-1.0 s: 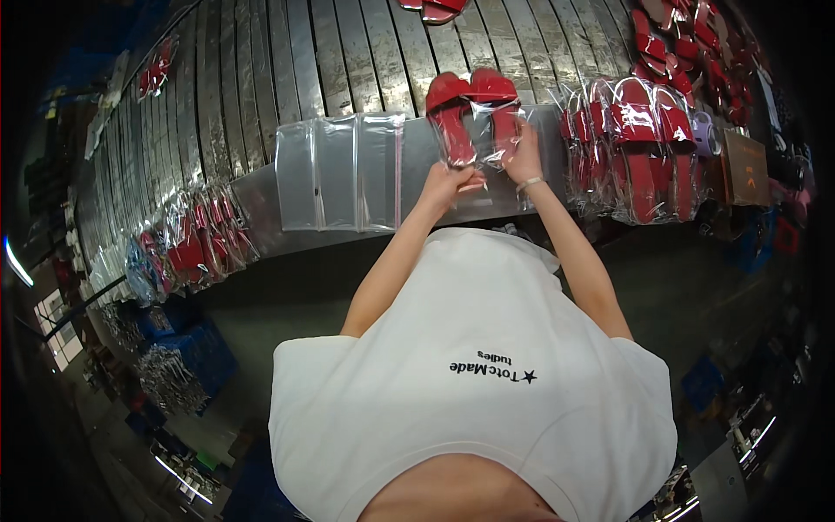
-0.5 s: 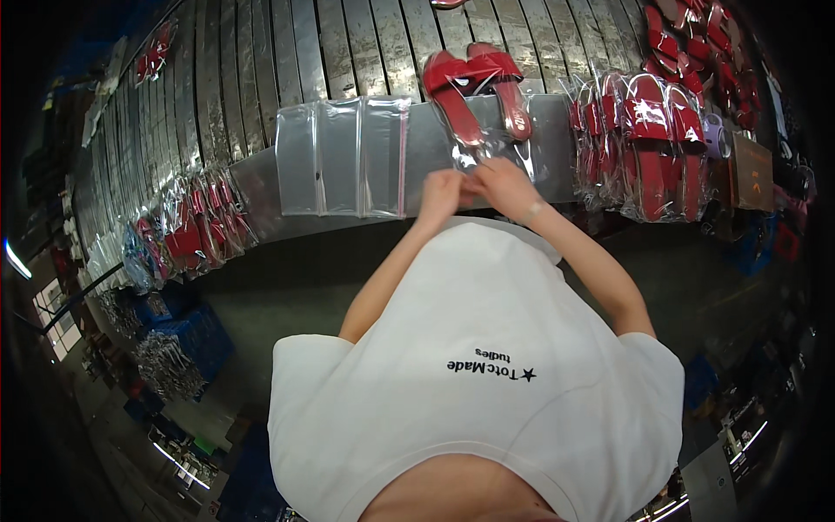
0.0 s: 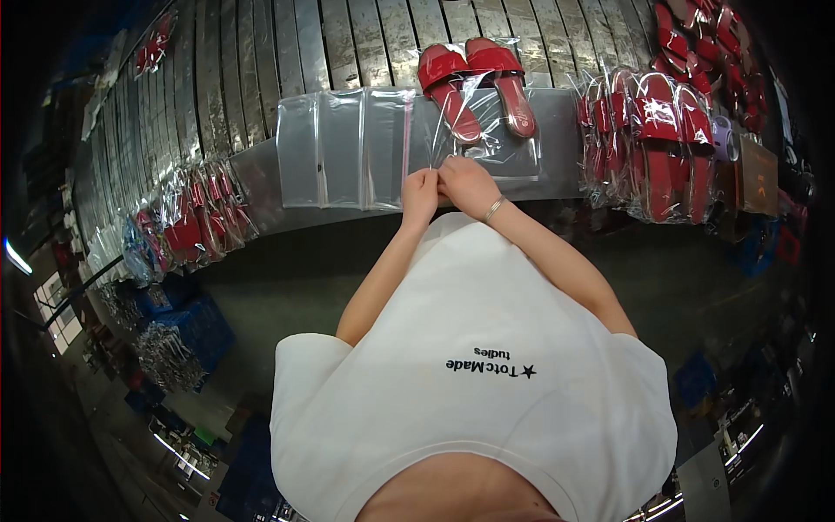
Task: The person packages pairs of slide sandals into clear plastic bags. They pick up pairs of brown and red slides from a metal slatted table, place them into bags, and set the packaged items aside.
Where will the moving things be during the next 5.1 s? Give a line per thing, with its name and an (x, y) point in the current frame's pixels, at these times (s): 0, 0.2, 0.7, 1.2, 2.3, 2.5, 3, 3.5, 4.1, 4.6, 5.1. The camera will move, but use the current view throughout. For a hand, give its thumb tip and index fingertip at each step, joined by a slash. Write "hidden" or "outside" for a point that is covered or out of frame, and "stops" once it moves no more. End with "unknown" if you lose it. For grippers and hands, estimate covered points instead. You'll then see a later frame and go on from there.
pair of red slides in a clear bag: (478, 99) (464, 100) (464, 100) (735, 155) (683, 154) stops
red slide sandal: outside outside outside outside (394, 137) (392, 118) (399, 191) (394, 74) (445, 94) (431, 96) (431, 92)
red slide sandal: outside outside outside outside (469, 109) (432, 102) (417, 158) (439, 30) (498, 80) (485, 84) (488, 84)
clear plastic bag: (369, 149) (369, 149) (369, 149) (369, 149) (369, 149) (369, 149) (365, 131) (434, 57) (473, 96) (464, 108) (459, 96)
left hand: (432, 170)/(444, 179) (413, 165)/(427, 169) (419, 128)/(422, 134) outside (388, 130)/(355, 116) (389, 118)/(370, 115) (346, 141)/(345, 135) (454, 158)/(419, 116) (474, 145)/(465, 132) (430, 151)/(446, 160) (428, 149)/(433, 148)
right hand: (441, 186)/(446, 177) (545, 226)/(546, 218) (519, 121)/(515, 125) (662, 110)/(655, 104) (472, 125)/(466, 128) (440, 126)/(448, 116) (432, 180)/(439, 158) (431, 79)/(442, 77) (491, 132)/(513, 87) (500, 197)/(503, 191) (526, 135)/(523, 128)

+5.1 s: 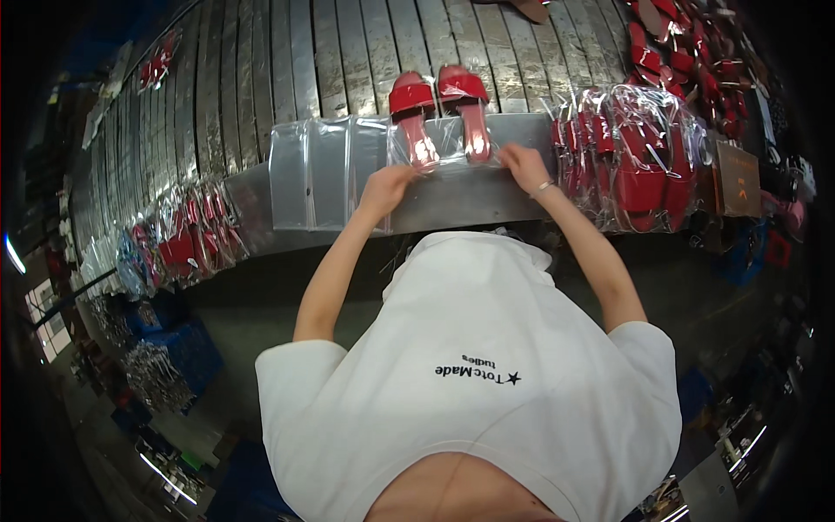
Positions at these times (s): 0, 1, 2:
red slide sandal: (415, 120) (632, 144) (632, 144)
red slide sandal: (468, 112) (679, 142) (679, 142)
clear plastic bag: (442, 125) (654, 143) (654, 143)
red slide sandal: (524, 7) (524, 7) (434, 114)
red slide sandal: hidden outside (455, 26)
left hand: (411, 175)/(415, 173) (426, 171)/(415, 139) (344, 100)/(380, 76)
right hand: (505, 161)/(502, 154) (663, 142)/(696, 130) (475, 75)/(477, 68)

